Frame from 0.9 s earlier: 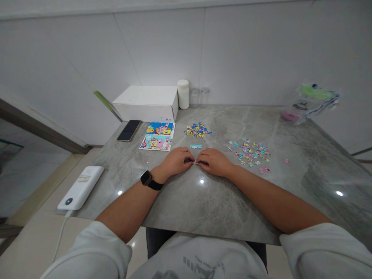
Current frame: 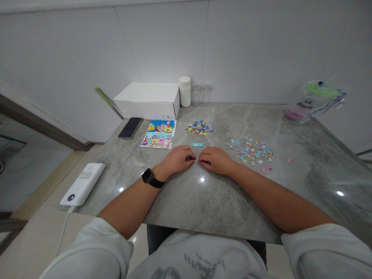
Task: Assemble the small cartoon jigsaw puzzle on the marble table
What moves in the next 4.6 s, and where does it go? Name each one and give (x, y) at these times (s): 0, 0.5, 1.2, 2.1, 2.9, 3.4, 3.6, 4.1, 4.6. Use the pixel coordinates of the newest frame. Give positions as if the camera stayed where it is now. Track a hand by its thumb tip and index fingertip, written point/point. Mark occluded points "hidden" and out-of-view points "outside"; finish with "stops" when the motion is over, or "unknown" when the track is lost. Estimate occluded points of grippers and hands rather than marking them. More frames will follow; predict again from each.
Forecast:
left hand: (193, 161)/(195, 160) (193, 161)/(195, 160) (193, 161)/(196, 160) (200, 161)/(200, 160) (201, 161)/(202, 160) (193, 152)/(196, 150) stops
right hand: (200, 163)/(199, 163) (199, 163)/(198, 163) (202, 162)/(199, 161) (208, 163)/(206, 159) (217, 162)/(215, 160) (235, 154)/(231, 153) (263, 144)/(258, 143) (275, 143)/(271, 142) (260, 145)/(256, 140)

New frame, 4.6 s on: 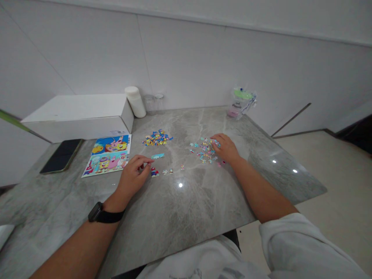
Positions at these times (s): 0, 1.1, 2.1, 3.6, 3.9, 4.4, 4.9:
right hand: (213, 144)/(209, 139) (214, 145)/(208, 143) (210, 151)/(201, 148) (209, 151)/(201, 150) (213, 148)/(206, 147) (211, 150)/(208, 149) (220, 148)/(219, 150)

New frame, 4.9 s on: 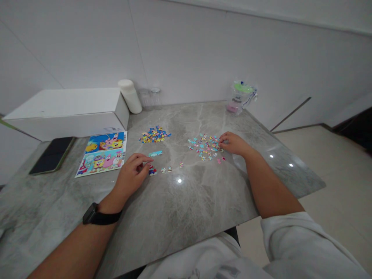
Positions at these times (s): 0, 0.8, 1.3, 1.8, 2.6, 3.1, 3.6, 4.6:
red patterned puzzle piece: hidden hidden hidden (212, 144) (211, 144) (212, 142) (165, 141) (146, 158)
left hand: (149, 163)/(153, 162) (150, 163)/(153, 162) (150, 163)/(154, 162) (150, 164)/(154, 162) (144, 161)/(149, 158) (140, 160)/(144, 158) (144, 160)/(145, 157) (146, 160)/(147, 162)
right hand: (220, 145)/(219, 146) (220, 151)/(217, 150) (221, 149)/(219, 148) (214, 146)/(211, 146) (214, 146)/(210, 145) (213, 144)/(213, 143) (166, 142)/(168, 139) (149, 158)/(149, 158)

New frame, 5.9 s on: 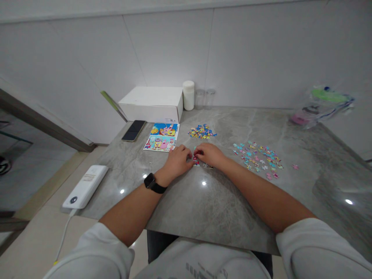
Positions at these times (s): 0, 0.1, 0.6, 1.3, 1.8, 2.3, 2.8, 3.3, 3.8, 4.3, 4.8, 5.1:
left hand: (194, 162)/(191, 157) (194, 162)/(191, 157) (194, 162)/(194, 157) (194, 158)/(195, 157) (195, 155)/(197, 154) (198, 156)/(199, 154) stops
right hand: (197, 155)/(195, 156) (197, 156)/(195, 156) (202, 148)/(199, 148) (206, 141)/(204, 142) (254, 132)/(252, 132) (279, 152)/(274, 149) (278, 155)/(266, 150) (280, 156)/(268, 150) (276, 156)/(264, 150) (280, 156)/(268, 152) (278, 157)/(264, 153) (291, 159)/(276, 156)

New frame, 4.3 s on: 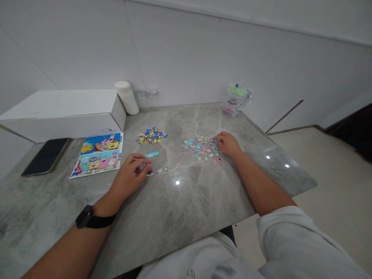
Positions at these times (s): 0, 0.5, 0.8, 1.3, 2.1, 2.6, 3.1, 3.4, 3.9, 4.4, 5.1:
blue puzzle piece: hidden hidden hidden hidden (222, 142) (217, 136) (188, 133) (174, 147) (175, 150) stops
right hand: (221, 142)/(213, 141) (220, 144)/(210, 143) (228, 143)/(219, 143) (230, 142)/(223, 144) (222, 143)/(222, 143) (219, 139)/(215, 136) (190, 134)/(189, 133) (176, 145)/(175, 146) (176, 149)/(176, 148) (181, 137)/(180, 137) (214, 131)/(215, 131)

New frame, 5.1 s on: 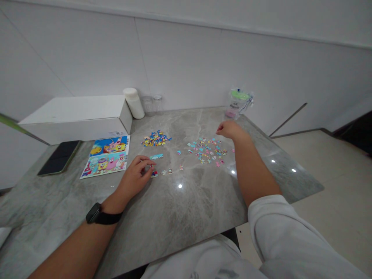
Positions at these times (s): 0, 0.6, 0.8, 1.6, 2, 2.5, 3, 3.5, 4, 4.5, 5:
pink puzzle piece: hidden (214, 144) (212, 141) (193, 142) (184, 158) (186, 165) stops
left hand: (153, 167)/(156, 165) (153, 167)/(155, 165) (153, 167)/(156, 165) (155, 169)/(158, 167) (171, 173)/(174, 169) (180, 179)/(181, 172) (177, 179)/(180, 173) (175, 175)/(178, 171) (177, 181)/(183, 178) (175, 177)/(181, 174) (173, 173)/(178, 172)
right hand: (217, 134)/(218, 134) (214, 145)/(214, 143) (212, 141)/(213, 140) (193, 145)/(193, 144) (187, 157)/(184, 158) (188, 167)/(186, 166) (187, 169)/(186, 168) (186, 165)/(185, 166) (195, 151)/(192, 151) (222, 138)/(220, 138) (215, 144)/(216, 144)

